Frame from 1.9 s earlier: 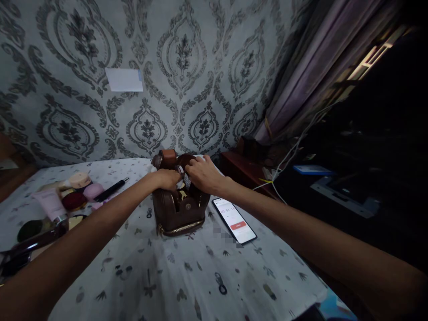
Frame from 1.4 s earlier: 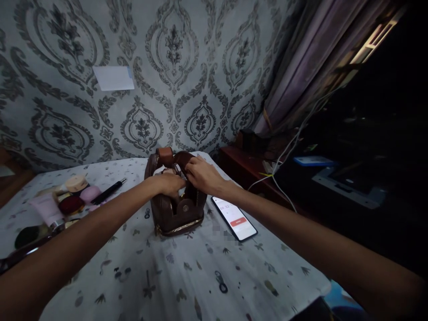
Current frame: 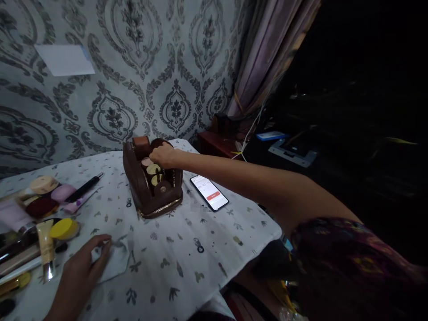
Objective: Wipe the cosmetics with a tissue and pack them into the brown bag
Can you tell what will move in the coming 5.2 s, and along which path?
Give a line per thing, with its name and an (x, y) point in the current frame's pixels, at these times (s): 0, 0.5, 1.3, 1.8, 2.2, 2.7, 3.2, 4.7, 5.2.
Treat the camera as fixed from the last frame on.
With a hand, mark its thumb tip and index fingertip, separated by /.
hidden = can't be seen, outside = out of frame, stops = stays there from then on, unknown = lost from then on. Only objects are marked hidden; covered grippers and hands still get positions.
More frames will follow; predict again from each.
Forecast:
white tissue: (114, 259) (116, 260) (94, 253) outside hidden hidden hidden hidden hidden
foundation bottle with black cap: (15, 262) (15, 262) (15, 262) (15, 262) (15, 262) (15, 262) (15, 262) (15, 263) outside
pale pink tube: (12, 215) (12, 215) (12, 215) (12, 215) (11, 215) outside outside outside outside
left hand: (111, 246)/(110, 238) (113, 249)/(112, 242) (84, 264)/(94, 252) outside outside outside outside outside/(5, 266) outside
right hand: (159, 161)/(156, 161) (158, 161)/(154, 162) (106, 241)/(95, 242) (93, 249)/(90, 248) (93, 249)/(89, 253) (93, 249)/(88, 254) (93, 250)/(88, 254) (100, 251)/(87, 256) (101, 251)/(88, 256)

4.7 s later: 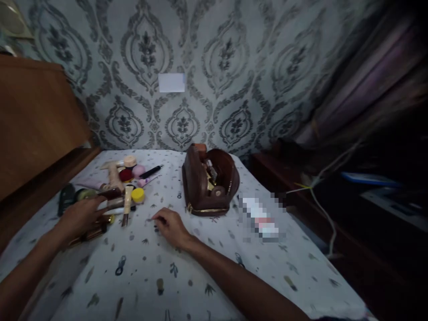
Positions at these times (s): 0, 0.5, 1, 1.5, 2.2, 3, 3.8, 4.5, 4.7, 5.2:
white tissue: hidden hidden (116, 216) (139, 236) (155, 234) (144, 229) (143, 222) (147, 226) (148, 228) (150, 231)
foundation bottle with black cap: (110, 204) (106, 202) (137, 212) (159, 225) (165, 228) (162, 224) (154, 231) (161, 233) (165, 239) (160, 235)
left hand: (104, 206)/(106, 203) (95, 203)/(98, 202) (131, 220)/(121, 223) (147, 218)/(144, 221) (158, 236)/(164, 217) (149, 221)/(149, 217) (154, 216)/(151, 224) unknown
right hand: (158, 222)/(150, 221) (159, 222)/(151, 221) (146, 226)/(143, 220) (157, 220)/(155, 217) (163, 234)/(159, 224) (161, 224)/(160, 221) (157, 231)/(151, 224) (157, 232)/(158, 234) (159, 233)/(156, 235) (150, 249)/(153, 234)

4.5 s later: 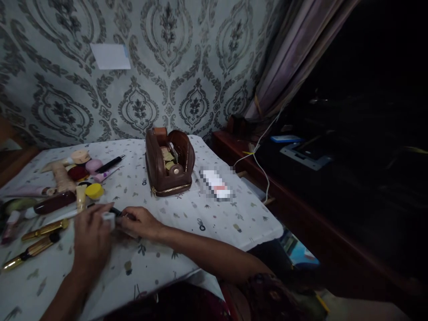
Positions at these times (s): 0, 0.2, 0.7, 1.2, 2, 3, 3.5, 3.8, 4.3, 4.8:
white tissue: (102, 218) (103, 219) (107, 221) (111, 218) (104, 217) (97, 216) (107, 201) (118, 223) (126, 211) (111, 223)
foundation bottle with black cap: (121, 220) (127, 225) (119, 222) (127, 232) (125, 231) (125, 222) (125, 218) (130, 212) (131, 218) (137, 207)
right hand: (116, 221)/(118, 223) (118, 221)/(116, 224) (105, 238)/(112, 224) (112, 221)/(115, 221) (109, 222)/(112, 229) unknown

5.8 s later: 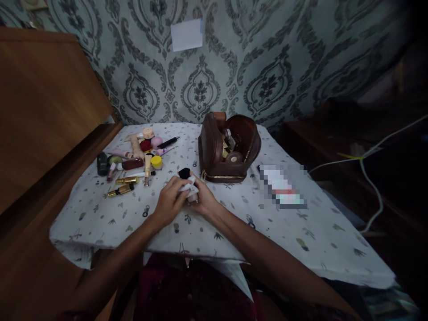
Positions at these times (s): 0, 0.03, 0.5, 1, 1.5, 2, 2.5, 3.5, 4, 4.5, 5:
white tissue: (189, 187) (188, 185) (189, 185) (178, 176) (192, 190) (176, 176) (184, 190) (187, 206) (189, 210) (167, 180) (187, 202)
foundation bottle with black cap: (189, 184) (189, 186) (188, 181) (189, 184) (191, 178) (187, 184) (191, 179) (191, 174) (186, 179) (173, 180) (197, 165)
left hand: (188, 188)/(192, 183) (186, 185)/(191, 180) (187, 192)/(191, 187) (180, 178)/(182, 172) (190, 197)/(195, 192) (179, 175)/(180, 169) (186, 188)/(188, 182) (187, 192)/(187, 192) (190, 202)/(184, 198) (164, 181)/(170, 171) (191, 192)/(193, 181)
right hand: (188, 168)/(185, 180) (187, 169)/(184, 179) (190, 170)/(184, 177) (185, 171)/(183, 176) (192, 165)/(190, 177) (186, 172)/(184, 174) (190, 170)/(187, 173) (188, 171)/(195, 166) (188, 169)/(184, 174) (174, 186)/(175, 175) (200, 163)/(195, 159)

